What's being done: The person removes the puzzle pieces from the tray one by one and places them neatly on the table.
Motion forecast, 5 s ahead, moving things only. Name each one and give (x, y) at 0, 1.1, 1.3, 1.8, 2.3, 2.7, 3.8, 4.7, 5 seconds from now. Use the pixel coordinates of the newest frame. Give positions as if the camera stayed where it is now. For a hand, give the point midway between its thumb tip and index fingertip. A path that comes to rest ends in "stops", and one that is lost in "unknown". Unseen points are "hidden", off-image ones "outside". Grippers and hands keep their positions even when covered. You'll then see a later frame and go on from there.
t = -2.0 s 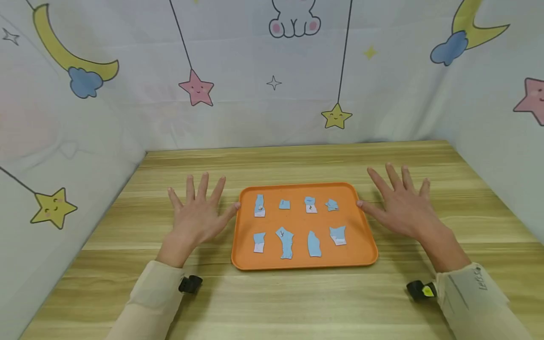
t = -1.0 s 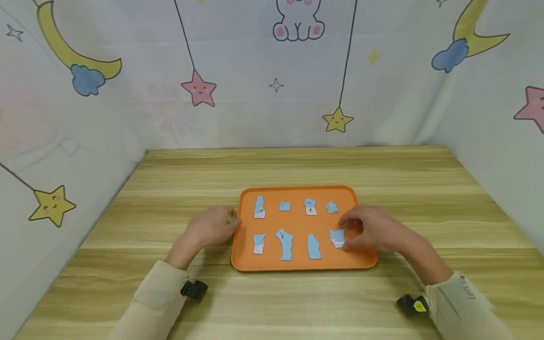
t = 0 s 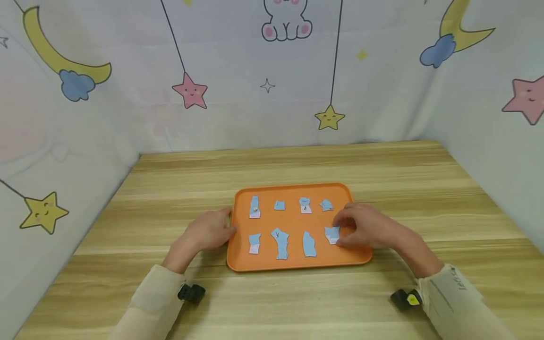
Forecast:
squarish blue paper puzzle piece with a pink edge: (332, 235) (336, 228) (339, 227) (347, 220) (355, 213) (360, 208) (353, 193) stops
right hand: (329, 235) (334, 229) (336, 227) (344, 221) (351, 214) (356, 208) (350, 194) stops

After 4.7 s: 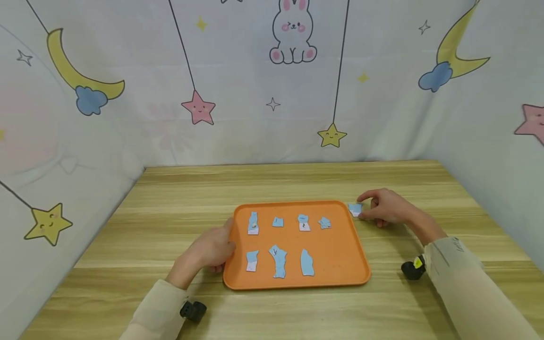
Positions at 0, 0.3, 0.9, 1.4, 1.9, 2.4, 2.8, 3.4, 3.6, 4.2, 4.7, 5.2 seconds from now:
right hand: (351, 209) (351, 208) (344, 214) (337, 222) (331, 233) (321, 247) (315, 254) (308, 259) stops

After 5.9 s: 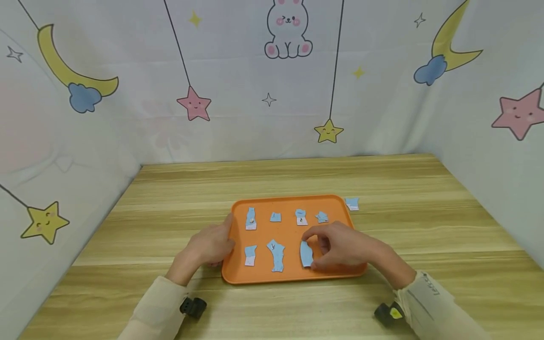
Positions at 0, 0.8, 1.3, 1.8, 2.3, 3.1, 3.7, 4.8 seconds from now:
tapered plain blue paper puzzle piece: (306, 254) (317, 240) (322, 235) (332, 231) (343, 226) (355, 221) (363, 218) (367, 213)
right hand: (302, 253) (312, 239) (317, 234) (327, 231) (338, 225) (350, 221) (357, 217) (365, 211)

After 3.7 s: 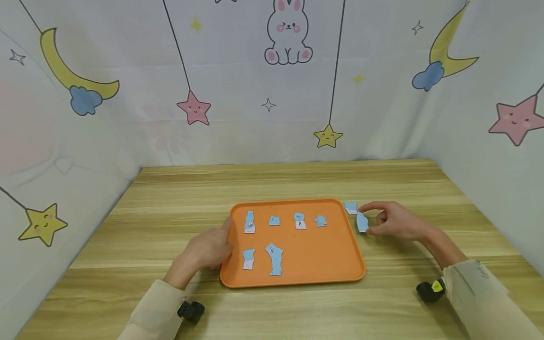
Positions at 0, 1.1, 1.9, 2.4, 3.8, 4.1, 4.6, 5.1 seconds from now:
tapered plain blue paper puzzle piece: (362, 223) (365, 219) (364, 218) (365, 219) (371, 213) stops
right hand: (356, 221) (364, 215) (357, 218) (358, 217) (363, 210) (363, 207) (351, 209) (323, 223)

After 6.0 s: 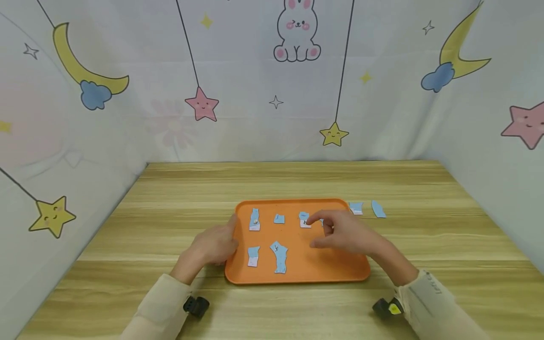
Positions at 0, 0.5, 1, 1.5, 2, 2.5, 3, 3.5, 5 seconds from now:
long bent blue paper puzzle piece with a black mark: (280, 257) (280, 257) (280, 257) (280, 257) (279, 256) (278, 255) (284, 250) (300, 242) (335, 230)
right hand: (304, 235) (292, 247) (284, 257) (278, 260) (278, 258) (279, 257) (284, 252) (301, 246) (336, 235)

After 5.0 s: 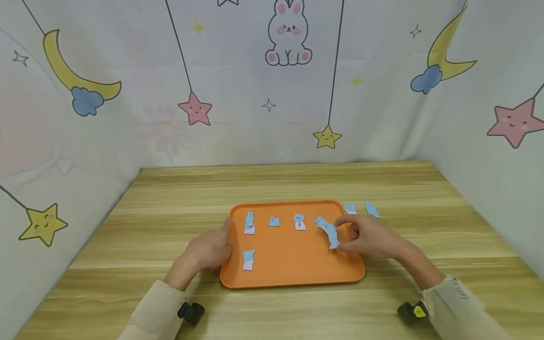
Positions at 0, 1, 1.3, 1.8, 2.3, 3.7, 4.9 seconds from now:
long bent blue paper puzzle piece with a black mark: (330, 231) (363, 221) (371, 220) (381, 217) (388, 214) (392, 208) (384, 203)
right hand: (331, 237) (361, 227) (369, 224) (379, 221) (385, 216) (388, 211) (364, 206)

